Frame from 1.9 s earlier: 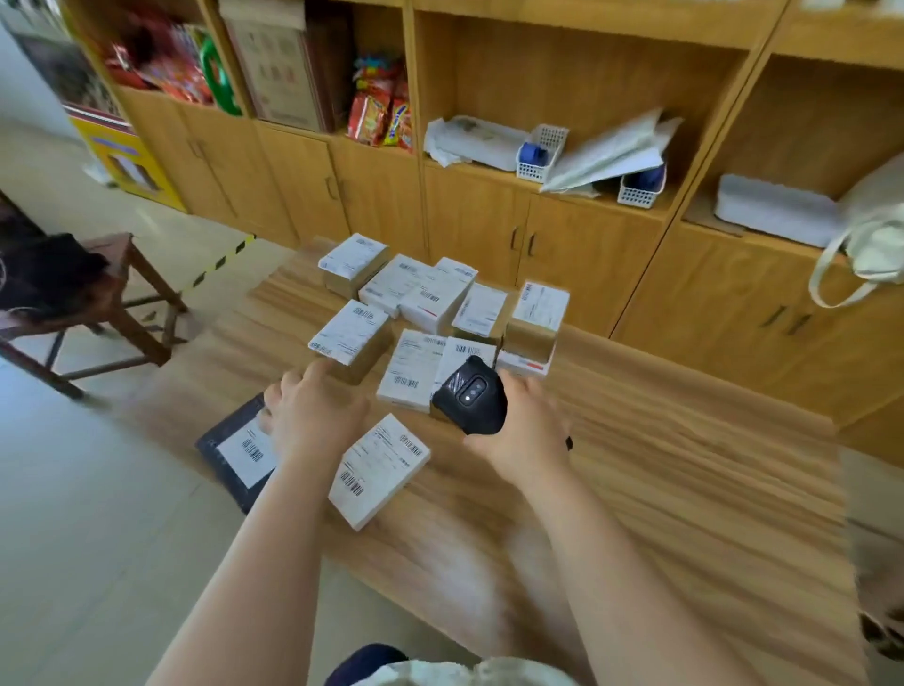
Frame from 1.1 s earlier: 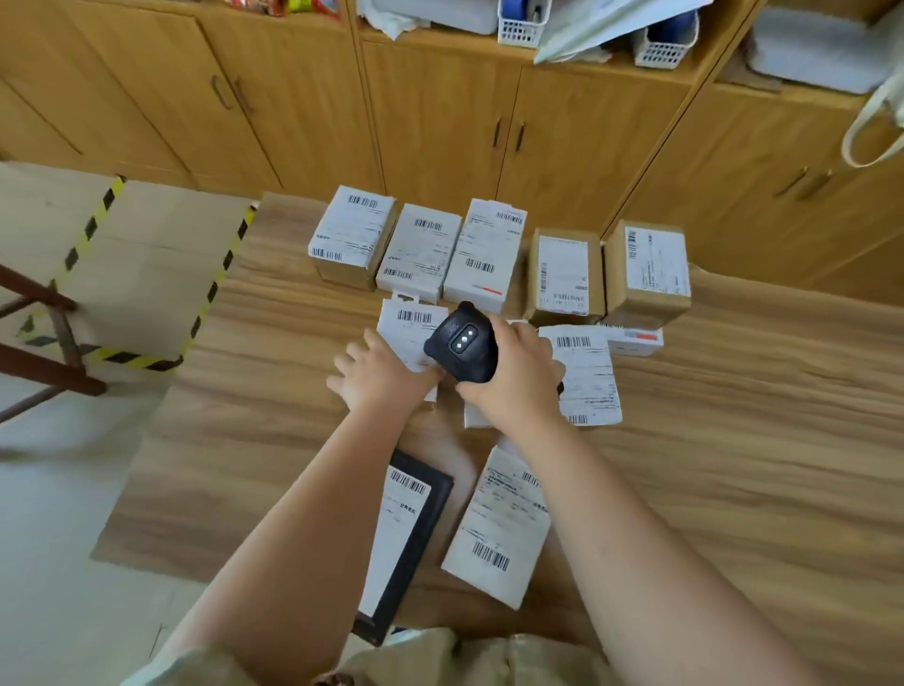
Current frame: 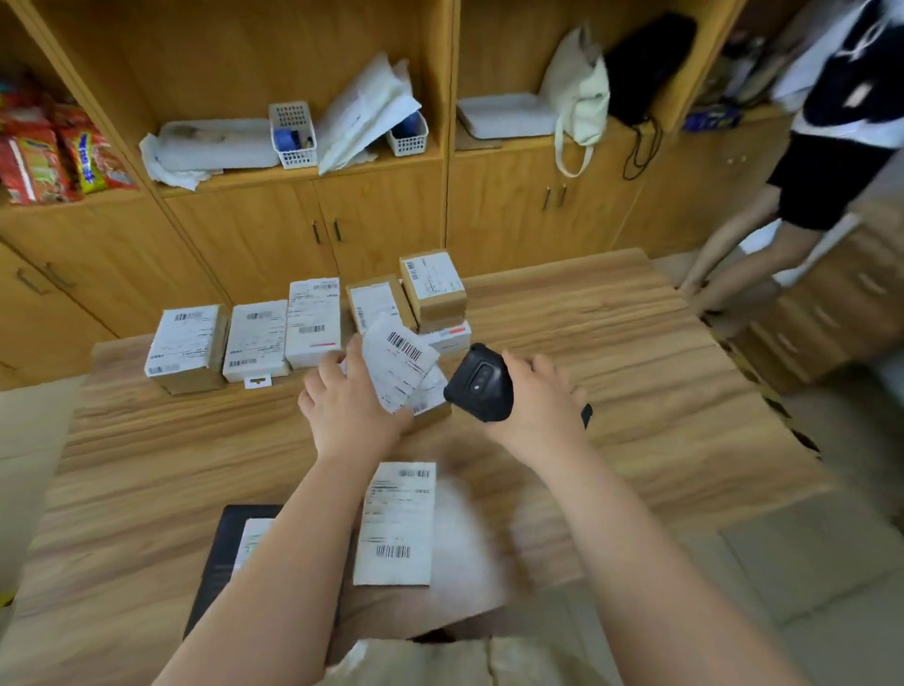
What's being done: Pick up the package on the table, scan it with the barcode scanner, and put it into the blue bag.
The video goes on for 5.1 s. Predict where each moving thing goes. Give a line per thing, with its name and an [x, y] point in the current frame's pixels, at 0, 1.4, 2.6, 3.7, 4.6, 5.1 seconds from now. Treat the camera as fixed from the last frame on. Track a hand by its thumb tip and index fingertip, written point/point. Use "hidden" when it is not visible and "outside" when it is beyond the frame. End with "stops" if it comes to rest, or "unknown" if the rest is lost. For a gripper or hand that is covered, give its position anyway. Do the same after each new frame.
small cardboard box with white label: [397, 362] outside hidden hidden hidden hidden
left hand: [409, 406]/[353, 337] outside unknown

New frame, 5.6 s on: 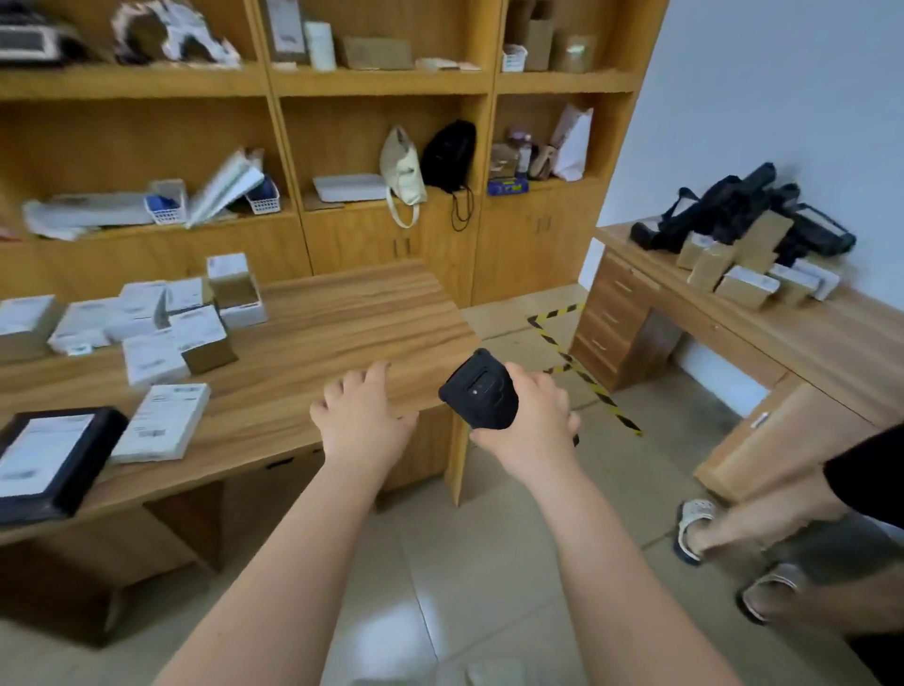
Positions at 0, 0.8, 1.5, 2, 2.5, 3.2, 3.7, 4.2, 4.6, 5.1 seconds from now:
black barcode scanner: [480, 390] [331, 281] [230, 294] [224, 299] [214, 286] [259, 293] [368, 319] [598, 474] outside outside
small cardboard box with white label: [203, 338] [203, 338] [203, 338] [194, 327] [187, 297] [215, 292] [323, 303] [559, 433] [731, 607] outside
left hand: [413, 406]/[382, 353] [287, 316]/[247, 293] [201, 322]/[152, 321] [219, 328]/[163, 331] [194, 319]/[150, 285] [215, 322]/[183, 280] [314, 330]/[298, 286] [534, 482]/[544, 398] [685, 661]/[706, 556] outside
right hand: [473, 427]/[498, 365] [339, 301]/[342, 255] [234, 308]/[238, 276] [221, 314]/[237, 282] [217, 302]/[223, 266] [262, 309]/[273, 274] [365, 332]/[387, 308] [566, 496]/[639, 469] outside outside

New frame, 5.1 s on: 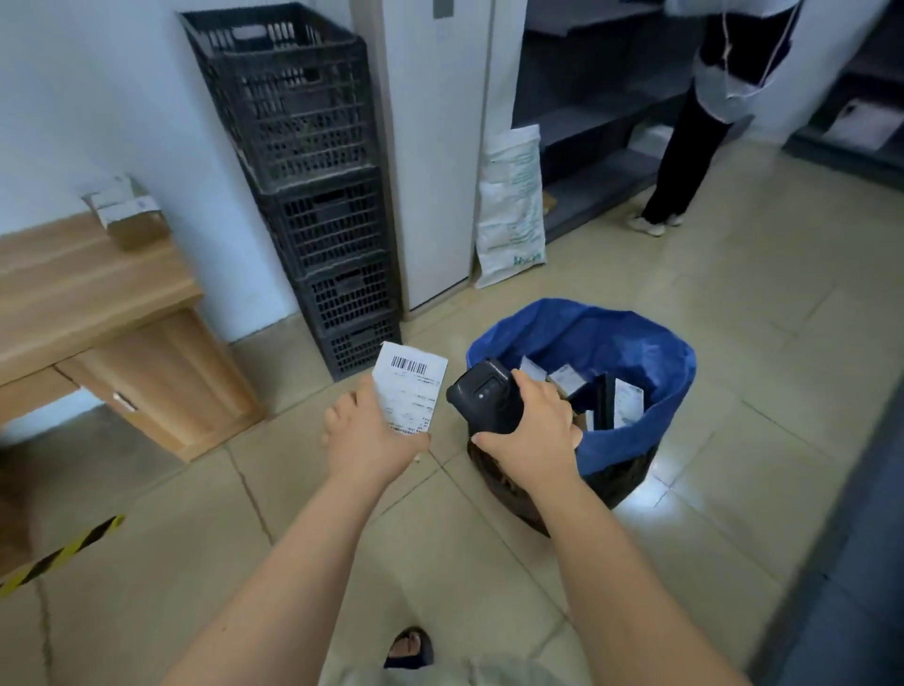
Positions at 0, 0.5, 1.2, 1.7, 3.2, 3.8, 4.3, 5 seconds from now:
black barcode scanner: [486, 396] [558, 335] [603, 340] [595, 361] outside hidden hidden hidden
small cardboard box with white label: [408, 388] [469, 325] [562, 348] [564, 376] hidden hidden hidden hidden
left hand: [428, 436]/[372, 379] [481, 363]/[441, 319] [561, 370]/[538, 332] [556, 378]/[544, 344] outside unknown
right hand: [478, 430]/[512, 367] [543, 355]/[586, 323] [592, 350]/[618, 336] [585, 369]/[612, 359] outside unknown

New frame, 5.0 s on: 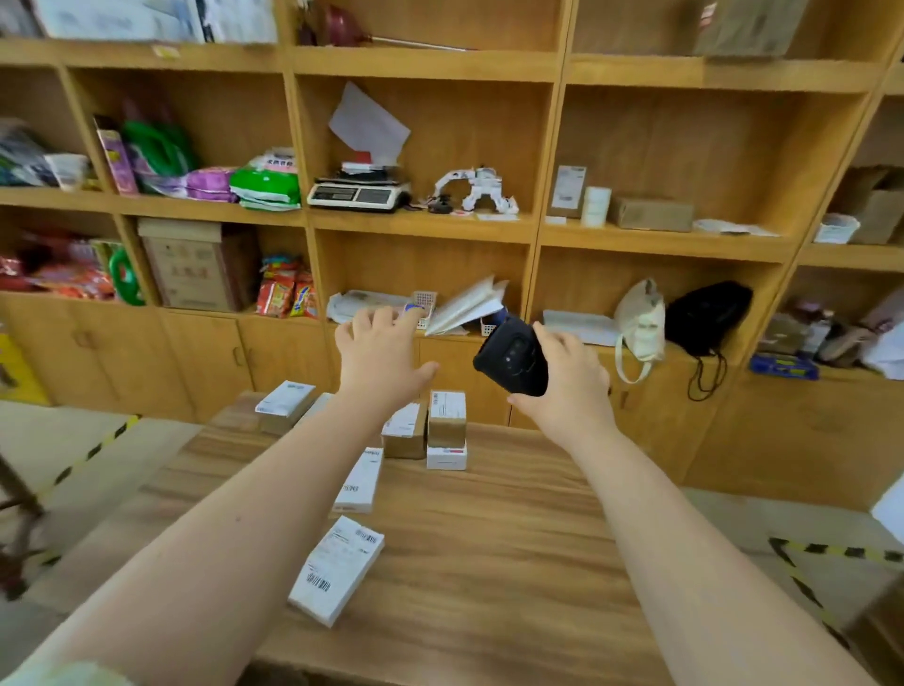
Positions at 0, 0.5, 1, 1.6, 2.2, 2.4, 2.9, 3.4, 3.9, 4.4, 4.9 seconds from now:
black barcode scanner: [511, 356] [478, 386] [481, 402] [483, 394] [525, 422] [535, 425] [551, 437] [656, 641] outside hidden hidden
cube-like brown box with white label: [448, 417] [448, 417] [447, 401] [455, 385] [472, 400] [478, 402] [499, 412] [595, 554] outside hidden hidden
left hand: [440, 354]/[418, 302] [430, 402]/[409, 367] [462, 416]/[423, 390] [458, 409]/[430, 377] [462, 453]/[464, 395] [470, 454]/[469, 397] [505, 441]/[475, 396] [577, 587]/[580, 514] outside unknown
right hand: [508, 392]/[537, 323] [479, 408]/[494, 364] [476, 420]/[492, 389] [479, 413]/[492, 383] [526, 443]/[534, 411] [534, 450]/[544, 413] [542, 463]/[565, 429] [617, 655]/[694, 648] outside unknown

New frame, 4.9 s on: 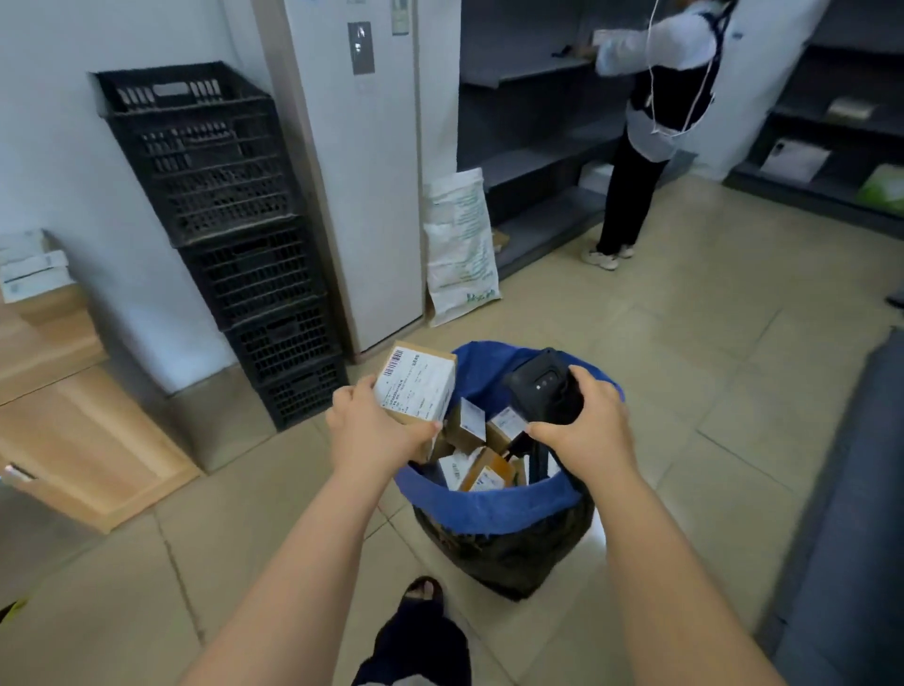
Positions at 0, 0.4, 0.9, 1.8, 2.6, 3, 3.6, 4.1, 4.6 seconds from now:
black barcode scanner: [544, 388] [520, 327] [508, 377] [507, 370] [388, 397] [200, 625] hidden hidden hidden
cube-like brown box with white label: [415, 386] [460, 314] [467, 375] [476, 388] hidden hidden hidden hidden hidden
left hand: [438, 418]/[372, 372] [473, 337]/[436, 306] [470, 397]/[447, 364] [477, 396]/[474, 370] [374, 465]/[334, 452] outside unknown
right hand: [529, 424]/[566, 368] [502, 346]/[544, 315] [492, 387]/[530, 371] [497, 384]/[522, 364] [401, 419]/[387, 379] [250, 636]/[199, 596] unknown

